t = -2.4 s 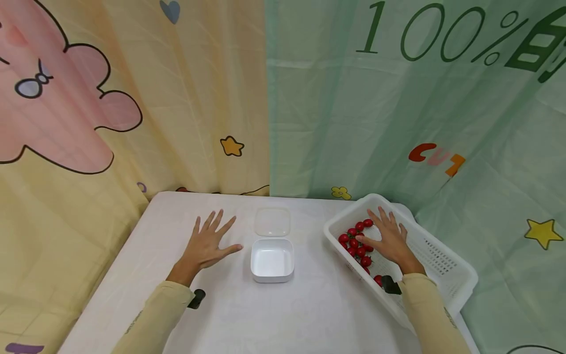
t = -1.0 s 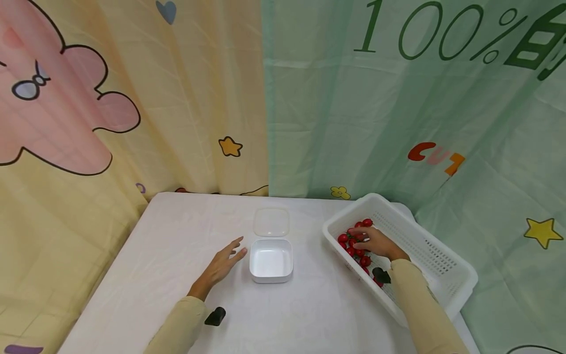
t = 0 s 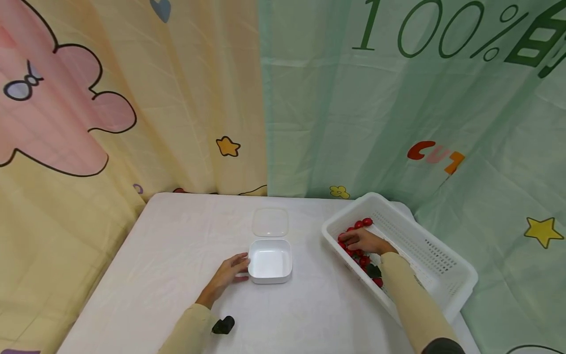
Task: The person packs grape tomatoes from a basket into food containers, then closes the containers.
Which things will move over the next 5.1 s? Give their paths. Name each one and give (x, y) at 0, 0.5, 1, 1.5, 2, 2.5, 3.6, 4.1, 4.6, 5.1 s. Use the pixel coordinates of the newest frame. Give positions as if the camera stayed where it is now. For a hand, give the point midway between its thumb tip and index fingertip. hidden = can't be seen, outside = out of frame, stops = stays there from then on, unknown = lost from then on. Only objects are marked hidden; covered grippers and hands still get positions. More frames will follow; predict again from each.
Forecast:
red grape tomato: hidden hidden hidden hidden (342, 243) (343, 242) (333, 241) (317, 245) (299, 250) (285, 256)
right hand: (342, 245) (342, 249) (341, 249) (340, 248) (340, 246) (342, 243) (333, 238) (315, 242) (297, 248) (282, 254)

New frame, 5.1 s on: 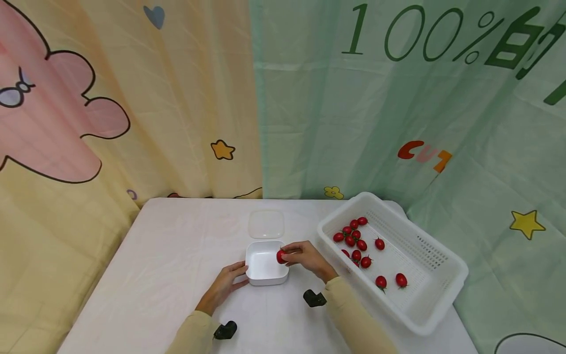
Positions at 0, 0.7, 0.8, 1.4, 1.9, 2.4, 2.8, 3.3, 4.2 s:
red grape tomato: (281, 257) (266, 261) (264, 262) (253, 265) stops
right hand: (279, 255) (263, 261) (261, 262) (260, 264) (276, 253) (296, 243) (309, 237) (324, 231) (339, 235)

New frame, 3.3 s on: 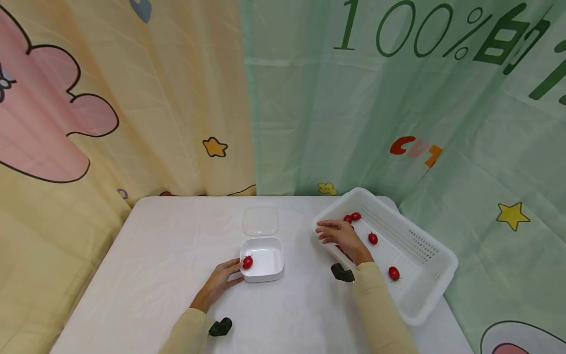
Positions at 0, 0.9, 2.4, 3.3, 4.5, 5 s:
red grape tomato: (339, 249) (339, 249) hidden (338, 244) (333, 235) (324, 236)
right hand: (318, 227) (333, 231) (334, 247) (332, 244) (331, 237) (323, 236)

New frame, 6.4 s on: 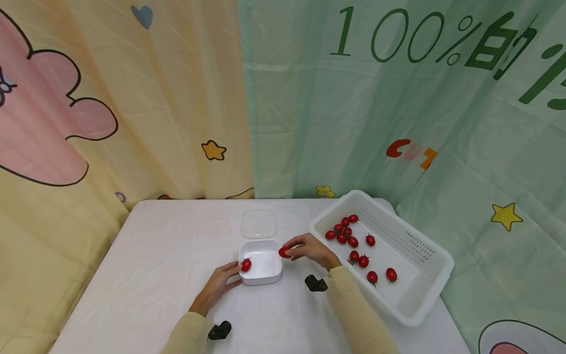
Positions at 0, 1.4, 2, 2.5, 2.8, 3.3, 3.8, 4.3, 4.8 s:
red grape tomato: (284, 252) (264, 265) stops
right hand: (282, 252) (280, 255) (299, 244) (314, 238) (322, 236) (335, 237) (341, 243) (344, 254) (345, 259)

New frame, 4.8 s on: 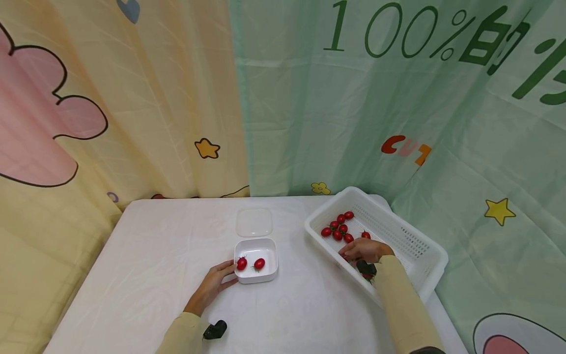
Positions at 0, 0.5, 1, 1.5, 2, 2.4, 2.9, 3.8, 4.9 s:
red grape tomato: hidden (351, 263) (343, 255) (337, 247) (334, 243) (331, 239) (323, 235) (292, 242) (270, 262)
right hand: (340, 257) (341, 263) (337, 260) (334, 250) (331, 243) (329, 238) (322, 233) (291, 241) (268, 258)

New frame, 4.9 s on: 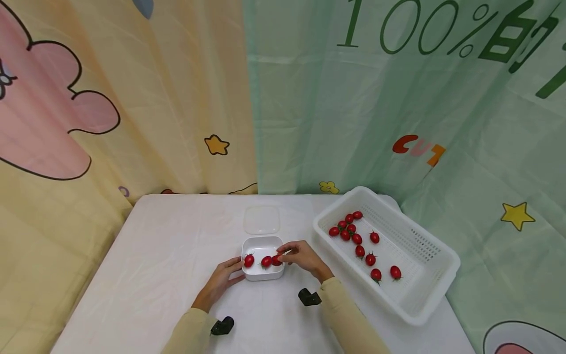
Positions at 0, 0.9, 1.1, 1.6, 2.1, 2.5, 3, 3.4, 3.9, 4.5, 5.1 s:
red grape tomato: (277, 261) (266, 270) stops
red grape tomato: (376, 274) (376, 274) (376, 274) (376, 274) (376, 274) (376, 274) (376, 274) (379, 280) (380, 285) stops
right hand: (276, 256) (308, 237) (315, 235) (331, 235) (355, 246) (366, 251) (372, 261) (372, 266) (373, 276) (375, 282) (375, 282)

